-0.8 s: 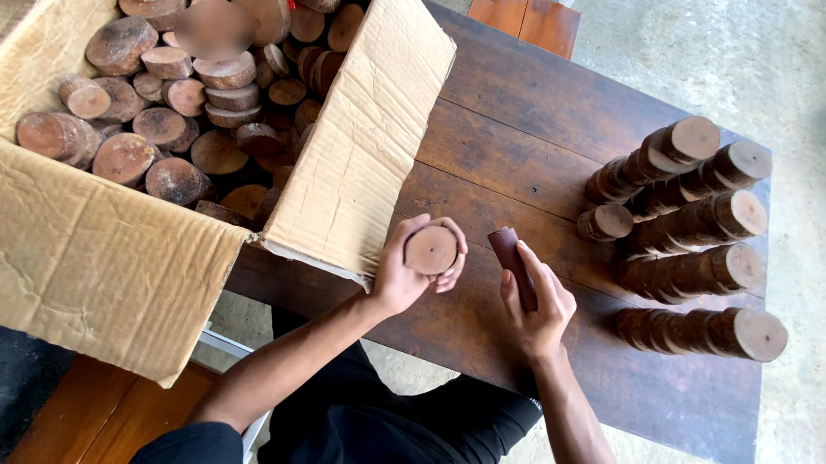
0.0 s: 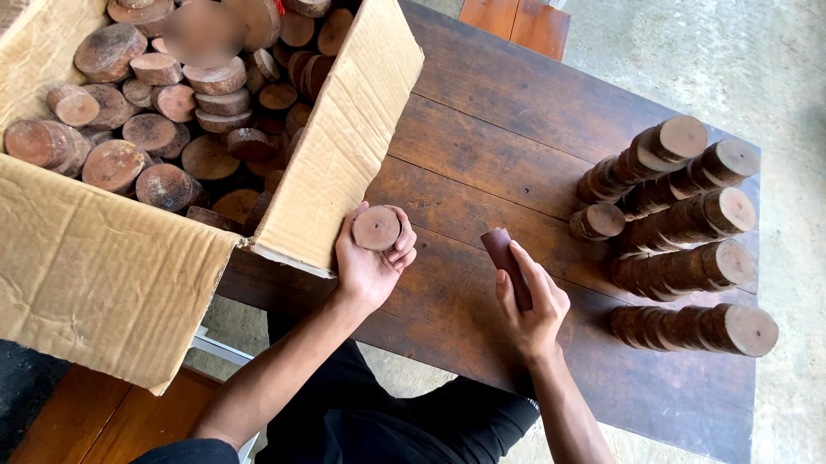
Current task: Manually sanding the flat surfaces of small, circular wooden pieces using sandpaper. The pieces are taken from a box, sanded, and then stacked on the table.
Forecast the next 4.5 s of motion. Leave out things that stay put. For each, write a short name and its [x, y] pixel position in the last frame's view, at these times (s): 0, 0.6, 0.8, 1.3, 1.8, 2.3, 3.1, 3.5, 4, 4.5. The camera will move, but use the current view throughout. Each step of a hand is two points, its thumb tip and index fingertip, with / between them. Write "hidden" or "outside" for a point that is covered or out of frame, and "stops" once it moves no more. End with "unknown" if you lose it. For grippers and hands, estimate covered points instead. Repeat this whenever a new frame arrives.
round wooden disc: [376, 228] [368, 228] [363, 226] [358, 226] [346, 219] [344, 222] [350, 322] [273, 311] [302, 299] [213, 293]
cardboard box flap: [341, 135] [341, 135] [341, 135] [341, 135] [341, 135] [341, 135] [338, 144] [347, 131] [362, 140] [244, 121]
left hand: [363, 204]/[402, 215] [358, 204]/[395, 218] [352, 204]/[388, 216] [345, 204]/[385, 215] [336, 201]/[376, 209] [336, 201]/[375, 213] [354, 293]/[366, 270] [248, 273]/[304, 255] [275, 260]/[338, 295] [176, 252]/[295, 200]
right hand: [503, 269]/[511, 243] [501, 268]/[510, 242] [501, 270]/[510, 242] [500, 269]/[519, 240] [500, 267]/[514, 237] [508, 266]/[529, 234] [514, 264]/[525, 237] stops

